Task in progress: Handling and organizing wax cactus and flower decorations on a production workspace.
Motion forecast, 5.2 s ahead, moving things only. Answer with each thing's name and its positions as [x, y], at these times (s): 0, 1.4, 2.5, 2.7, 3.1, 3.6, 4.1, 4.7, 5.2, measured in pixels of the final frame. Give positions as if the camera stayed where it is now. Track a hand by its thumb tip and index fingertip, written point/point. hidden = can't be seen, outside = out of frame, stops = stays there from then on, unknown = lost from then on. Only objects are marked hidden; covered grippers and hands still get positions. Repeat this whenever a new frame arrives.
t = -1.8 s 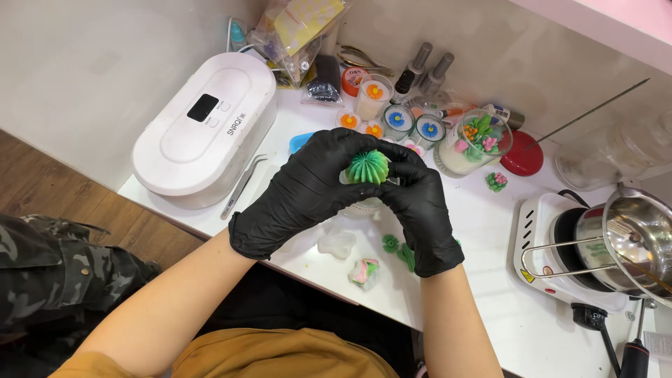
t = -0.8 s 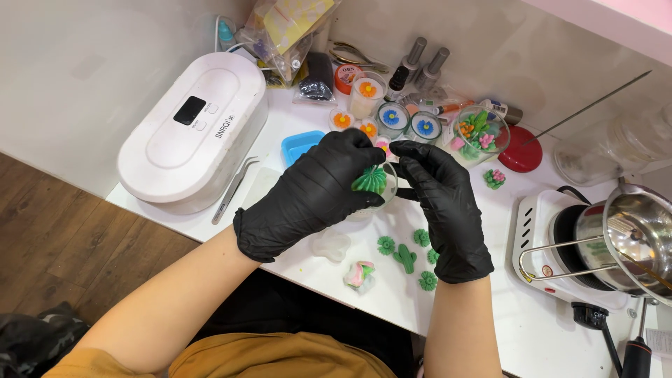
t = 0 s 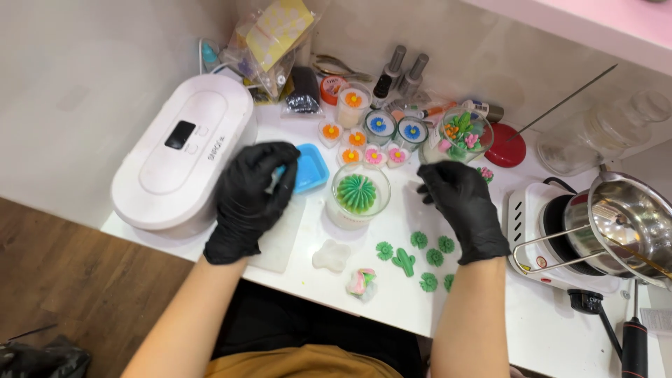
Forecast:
small green wax rosette: [419, 239] [419, 239] [432, 220] [429, 221] stops
flat branched green wax cactus: [404, 261] [404, 261] [404, 261] [404, 261] [404, 261] [398, 253] [401, 251] [336, 159] [359, 152]
left hand: [293, 168]/[291, 155] [306, 177]/[302, 170] [310, 177]/[307, 168] [310, 176]/[307, 166] [306, 169]/[302, 162] [315, 176]/[314, 167] [380, 278]/[377, 235] [336, 164]/[343, 145] [367, 162]/[362, 147]
right hand: [425, 171]/[422, 175] [417, 252]/[421, 219] [425, 229]/[428, 214] [425, 231]/[427, 211] [405, 263]/[412, 241] [406, 266]/[409, 243] [410, 272]/[427, 237] [396, 243]/[406, 235] [401, 246]/[407, 235]

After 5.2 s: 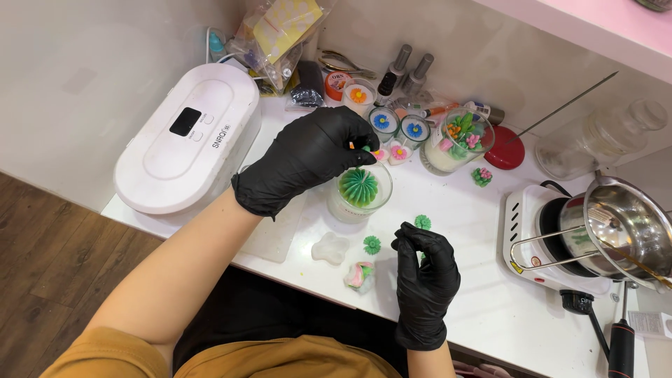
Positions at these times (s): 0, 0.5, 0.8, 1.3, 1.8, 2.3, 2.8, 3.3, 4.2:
round ribbed green wax cactus: [358, 187] [358, 187] [358, 187] [358, 187] [368, 204] [369, 208] [374, 215] [374, 214] [368, 205]
glass candle jar with white wax: [358, 193] [358, 193] [358, 193] [358, 193] [374, 211] [375, 210] [378, 218] [378, 218] [371, 208]
flat branched green wax cactus: [364, 150] [366, 147] [362, 139] [400, 254] [403, 263] stops
left hand: [371, 160]/[366, 144] [370, 162]/[371, 145] [365, 154]/[362, 129] [371, 225]/[349, 162] [380, 241]/[372, 166] [380, 239]/[381, 172] [384, 251]/[384, 169] [381, 250]/[387, 177] [380, 243]/[377, 170]
right hand: [402, 244]/[409, 233] [400, 243]/[407, 232] [402, 241]/[409, 229] [399, 275]/[417, 251] [405, 221]/[404, 201] [357, 253]/[380, 199] [353, 245]/[378, 193] [372, 239]/[383, 193] [437, 226]/[439, 200]

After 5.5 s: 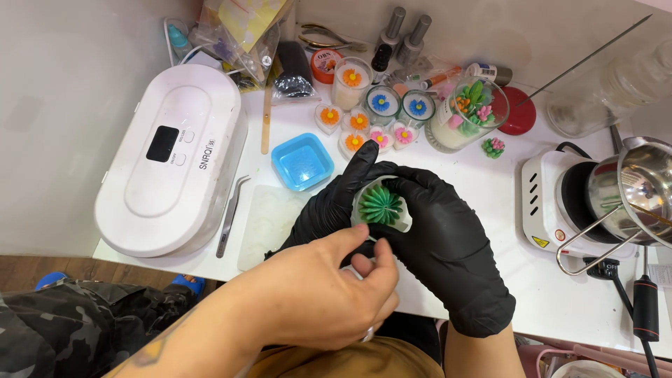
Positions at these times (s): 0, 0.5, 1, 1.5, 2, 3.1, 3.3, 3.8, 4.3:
left hand: [349, 255]/[351, 264] [366, 270]/[361, 258] [374, 240]/[370, 241] [382, 227]/[382, 229] [353, 226]/[375, 233] [381, 226]/[385, 229] [382, 218]/[381, 223] [383, 239]/[387, 237] [396, 244]/[371, 147]
right hand: [380, 232]/[383, 179] [415, 242]/[405, 190] [436, 247]/[442, 222] [434, 249]/[437, 219] [434, 236]/[406, 197] [414, 240]/[421, 192] [412, 241]/[420, 192] [392, 236]/[390, 184] [375, 228]/[383, 178]

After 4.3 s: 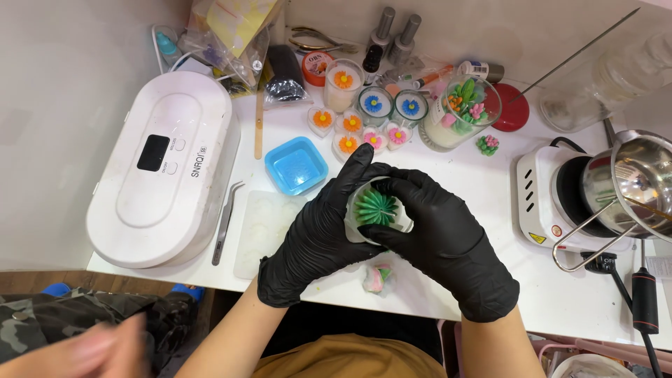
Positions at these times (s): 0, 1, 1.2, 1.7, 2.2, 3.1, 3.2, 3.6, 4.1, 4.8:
left hand: [392, 246]/[366, 149] [387, 245]/[375, 159] [388, 243]/[380, 164] [385, 247]/[369, 149] [382, 246]/[361, 147] [382, 250]/[365, 151] [382, 250]/[365, 150] [378, 247]/[369, 153] [381, 245]/[348, 137] [391, 243]/[370, 151]
right hand: [371, 230]/[379, 180] [378, 234]/[381, 182] [382, 235]/[379, 183] [378, 229]/[374, 183] [377, 244]/[388, 172] [378, 233]/[385, 196] [378, 234]/[385, 196] [389, 252]/[413, 190] [427, 253]/[447, 206] [422, 263]/[427, 229]

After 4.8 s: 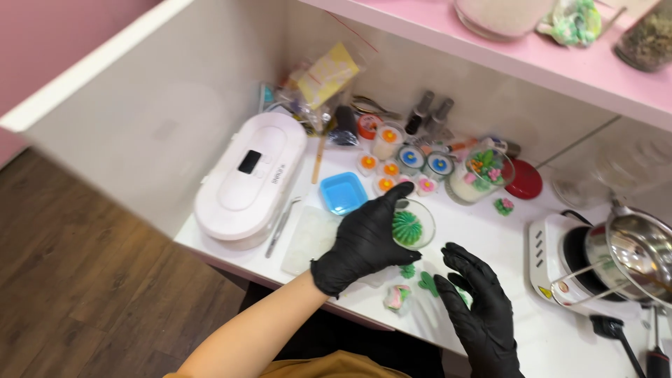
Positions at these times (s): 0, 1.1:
round ribbed green wax cactus: [406, 227] [359, 145]
glass candle jar with white wax: [411, 226] [364, 143]
left hand: [415, 259]/[406, 182] [365, 171]/[358, 85]

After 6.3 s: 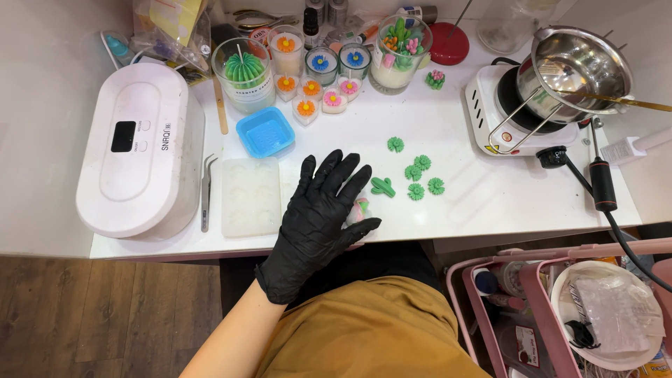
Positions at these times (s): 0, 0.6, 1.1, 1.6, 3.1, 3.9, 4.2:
small green wax rosette: [395, 144] [395, 144] [395, 144] [382, 146] stops
small green wax rosette: hidden [354, 171] [354, 171] [354, 171] [359, 109] [368, 119] [370, 121]
pink, green and white lump: [359, 210] [359, 210] [363, 203] [324, 127] hidden hidden hidden
left hand: [375, 222]/[368, 168] [369, 222]/[349, 162] [364, 212]/[355, 180] [346, 164]/[336, 137] [360, 129]/[349, 102] [358, 132]/[353, 120] [363, 135]/[357, 120]

